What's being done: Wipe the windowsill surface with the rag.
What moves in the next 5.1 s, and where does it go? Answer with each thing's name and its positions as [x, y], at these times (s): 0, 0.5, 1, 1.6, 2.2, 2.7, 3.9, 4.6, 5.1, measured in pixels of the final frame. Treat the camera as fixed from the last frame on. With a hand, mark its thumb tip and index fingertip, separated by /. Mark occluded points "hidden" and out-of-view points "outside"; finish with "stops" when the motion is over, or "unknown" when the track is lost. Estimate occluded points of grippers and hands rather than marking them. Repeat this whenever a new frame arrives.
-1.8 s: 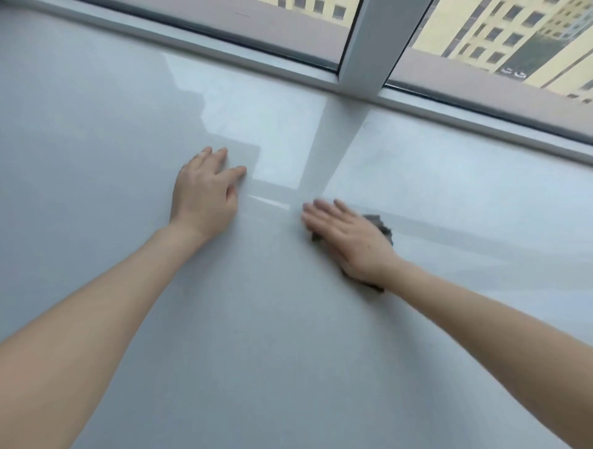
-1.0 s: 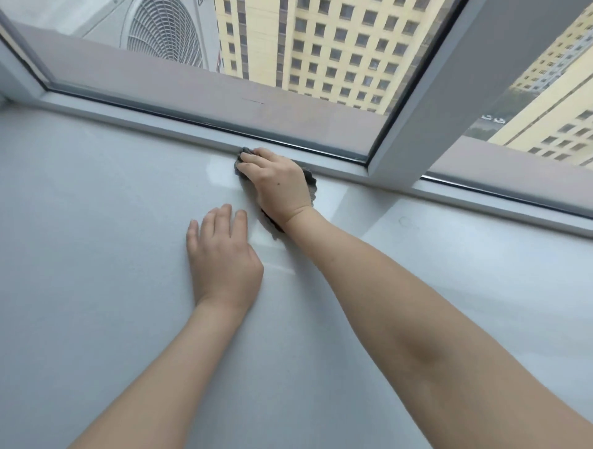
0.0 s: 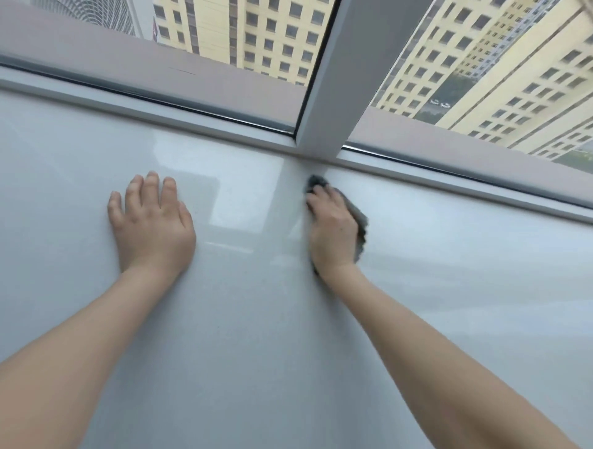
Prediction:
gray cleaning rag: [337, 219] [350, 213] [298, 184] [359, 294] [353, 324] [208, 322] outside [394, 301] [344, 223]
left hand: [176, 206]/[163, 186] [178, 206]/[165, 185] [177, 206]/[165, 186] [179, 211]/[176, 193] [155, 348]/[165, 308] [32, 421]/[57, 365] [236, 330]/[252, 309] [257, 264]/[256, 239] [305, 235]/[293, 211]
right hand: [321, 214]/[314, 205] [334, 203]/[323, 195] [285, 183]/[271, 176] [325, 333]/[316, 295] [330, 367]/[312, 324] [170, 394]/[157, 336] outside [362, 305]/[349, 271] [344, 239]/[335, 214]

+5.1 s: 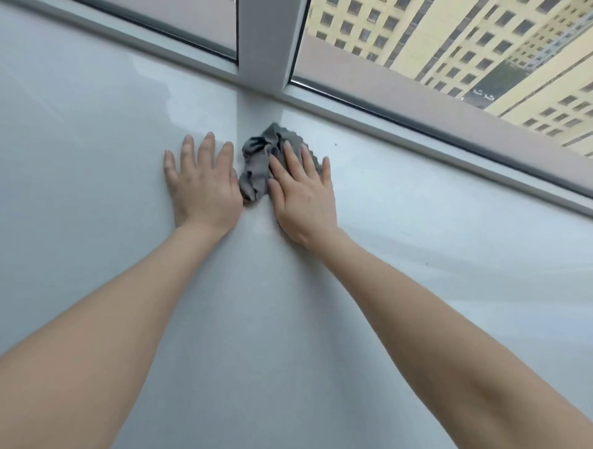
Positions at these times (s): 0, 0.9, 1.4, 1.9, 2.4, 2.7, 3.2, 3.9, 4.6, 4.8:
gray cleaning rag: [276, 163] [338, 189] [496, 287] [390, 402] [384, 202] [295, 291] outside outside outside outside
left hand: [230, 169]/[224, 143] [228, 170]/[223, 144] [246, 193]/[238, 169] [234, 209]/[231, 187] [206, 186]/[209, 166] [202, 187]/[204, 167] [258, 224]/[262, 200] [361, 286]/[360, 264] [400, 294]/[395, 273] [409, 292]/[401, 270]
right hand: [271, 178]/[271, 154] [309, 222]/[323, 193] [512, 301]/[496, 278] [402, 363]/[435, 330] [371, 181]/[375, 158] [281, 305]/[258, 283] outside outside/[451, 426] outside outside/[520, 439]

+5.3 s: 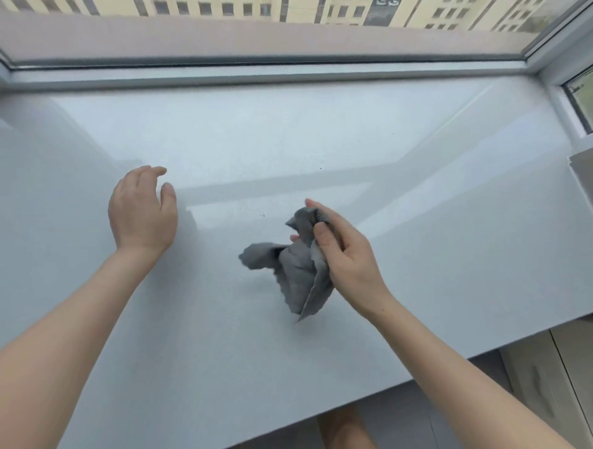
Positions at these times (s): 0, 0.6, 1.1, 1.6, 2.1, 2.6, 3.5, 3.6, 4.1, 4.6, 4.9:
gray cleaning rag: [298, 262] [257, 199] [239, 172] [284, 236] [227, 191] [160, 116] [212, 247] [273, 301] [212, 317] [356, 242] [289, 295]
left hand: [163, 184]/[159, 169] [155, 176]/[150, 166] [154, 164]/[159, 148] [130, 155]/[138, 146] [138, 147]/[132, 133] [136, 143]/[124, 131] [122, 147]/[133, 135] [127, 162]/[138, 144] [154, 226]/[169, 210] [223, 239]/[236, 226] [216, 229]/[211, 209]
right hand: [316, 224]/[303, 203] [247, 220]/[236, 204] [232, 189]/[224, 175] [287, 214]/[293, 229] [223, 186]/[210, 168] [160, 107]/[152, 111] [222, 254]/[197, 250] [285, 311]/[261, 316] [216, 349]/[195, 327] [361, 241]/[353, 218] [314, 266]/[311, 247]

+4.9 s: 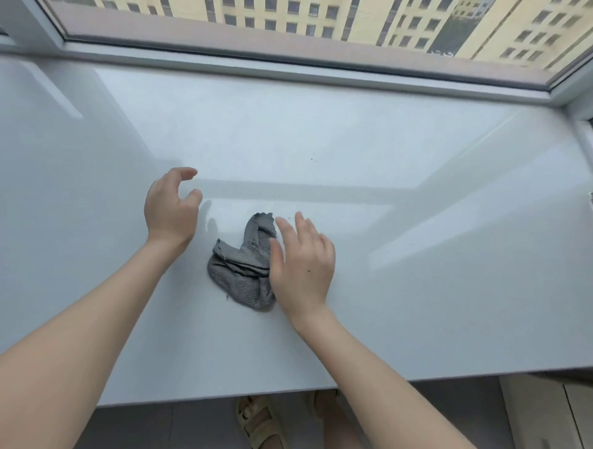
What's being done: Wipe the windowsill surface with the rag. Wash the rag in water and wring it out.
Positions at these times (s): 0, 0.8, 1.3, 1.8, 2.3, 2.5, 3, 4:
gray cleaning rag: [247, 265] [259, 150] [321, 125] [344, 99] [304, 160] [133, 254] hidden hidden
left hand: [192, 189]/[193, 170] [211, 137]/[210, 123] [227, 140]/[224, 129] [230, 140]/[225, 129] [193, 131]/[218, 137] [17, 223]/[86, 241] unknown
right hand: [277, 240]/[281, 224] [248, 171]/[240, 164] [308, 131]/[299, 124] [334, 101]/[327, 88] [323, 125]/[281, 132] [152, 199]/[78, 226] unknown

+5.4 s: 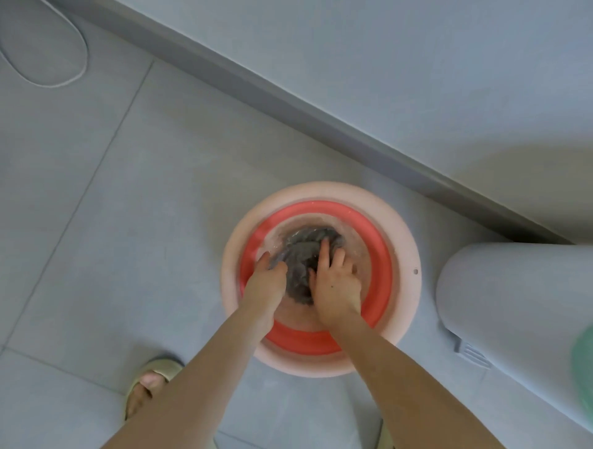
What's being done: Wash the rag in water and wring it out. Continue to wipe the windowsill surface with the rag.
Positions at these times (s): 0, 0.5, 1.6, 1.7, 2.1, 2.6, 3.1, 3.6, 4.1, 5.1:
gray cleaning rag: [306, 259] [304, 299] [332, 303] [338, 304] [343, 313] [340, 320] [341, 334] outside hidden hidden
left hand: [280, 261]/[270, 245] [311, 269]/[326, 270] [305, 261]/[337, 270] [290, 262]/[324, 272] [268, 269]/[297, 273] [290, 287]/[298, 284] [345, 321]/[341, 325] [358, 343]/[329, 328] unknown
right hand: [306, 287]/[322, 255] [314, 258]/[300, 287] [321, 280]/[319, 283] [328, 291]/[333, 288] [334, 274]/[340, 291] [337, 298]/[345, 305] [366, 283]/[329, 316] outside unknown

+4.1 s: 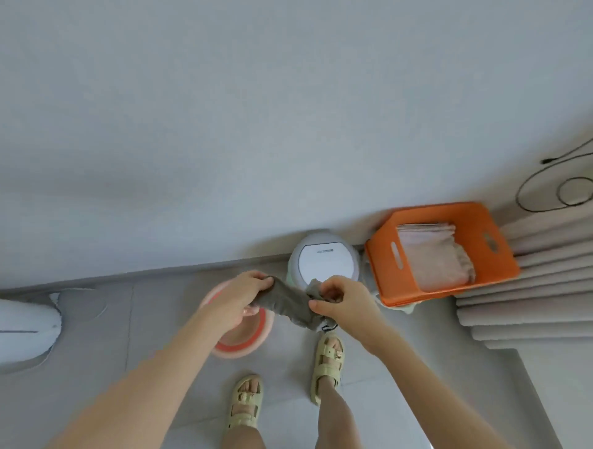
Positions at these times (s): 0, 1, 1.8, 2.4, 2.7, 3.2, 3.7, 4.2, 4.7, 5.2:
gray cleaning rag: [295, 304] outside outside outside outside outside outside outside outside outside
left hand: [269, 281]/[271, 286] outside outside outside outside outside outside outside outside outside

